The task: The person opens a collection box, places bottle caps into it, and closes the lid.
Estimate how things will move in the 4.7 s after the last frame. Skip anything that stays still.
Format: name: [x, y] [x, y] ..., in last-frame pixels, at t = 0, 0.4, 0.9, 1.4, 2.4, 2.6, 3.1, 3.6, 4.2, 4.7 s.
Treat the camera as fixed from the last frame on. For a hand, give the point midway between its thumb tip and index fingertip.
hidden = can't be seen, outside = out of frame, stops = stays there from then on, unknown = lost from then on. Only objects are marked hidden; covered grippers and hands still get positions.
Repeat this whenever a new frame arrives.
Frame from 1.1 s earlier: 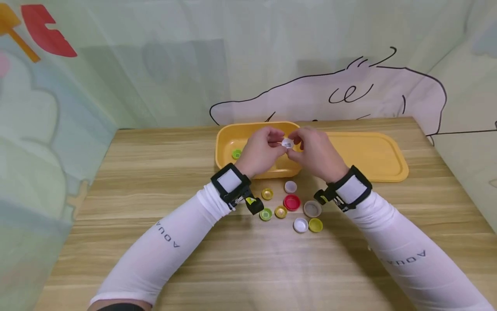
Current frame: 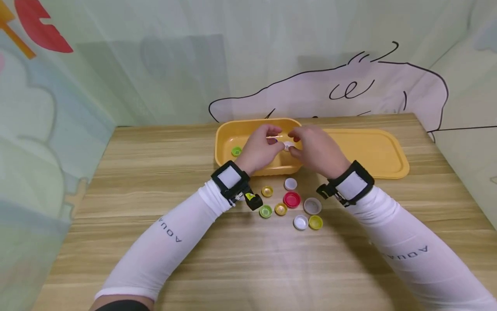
white bottle cap: [290, 184] [290, 184] [290, 184] [291, 184] [294, 179] [294, 171] [290, 152] [290, 148] [289, 155] [289, 155]
left hand: [287, 137] [293, 154] [293, 183] [294, 182] [297, 180] [297, 171] [295, 152] [294, 147] [292, 145] [299, 168]
right hand: [294, 145] [301, 160] [301, 181] [297, 187] [298, 184] [299, 177] [297, 157] [297, 152] [298, 151] [306, 171]

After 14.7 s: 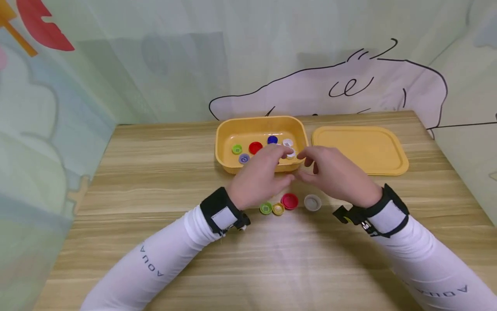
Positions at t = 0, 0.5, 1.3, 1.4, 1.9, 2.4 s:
large white bottle cap: [312, 202] [312, 202] [313, 203] [313, 202] [309, 188] [291, 160]

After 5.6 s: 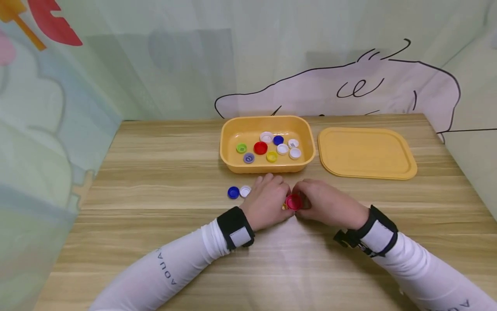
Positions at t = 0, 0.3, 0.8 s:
red bottle cap: [294, 201] [294, 201] [285, 176]
left hand: [294, 205] [296, 204] [290, 181]
right hand: [299, 204] [299, 204] [292, 183]

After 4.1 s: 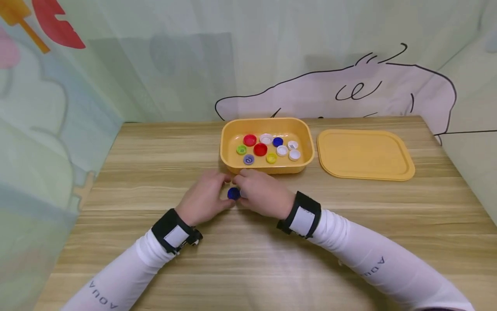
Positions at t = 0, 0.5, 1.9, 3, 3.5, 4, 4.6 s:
dark blue bottle cap: [233, 194] [233, 194] [237, 151] [237, 164] stops

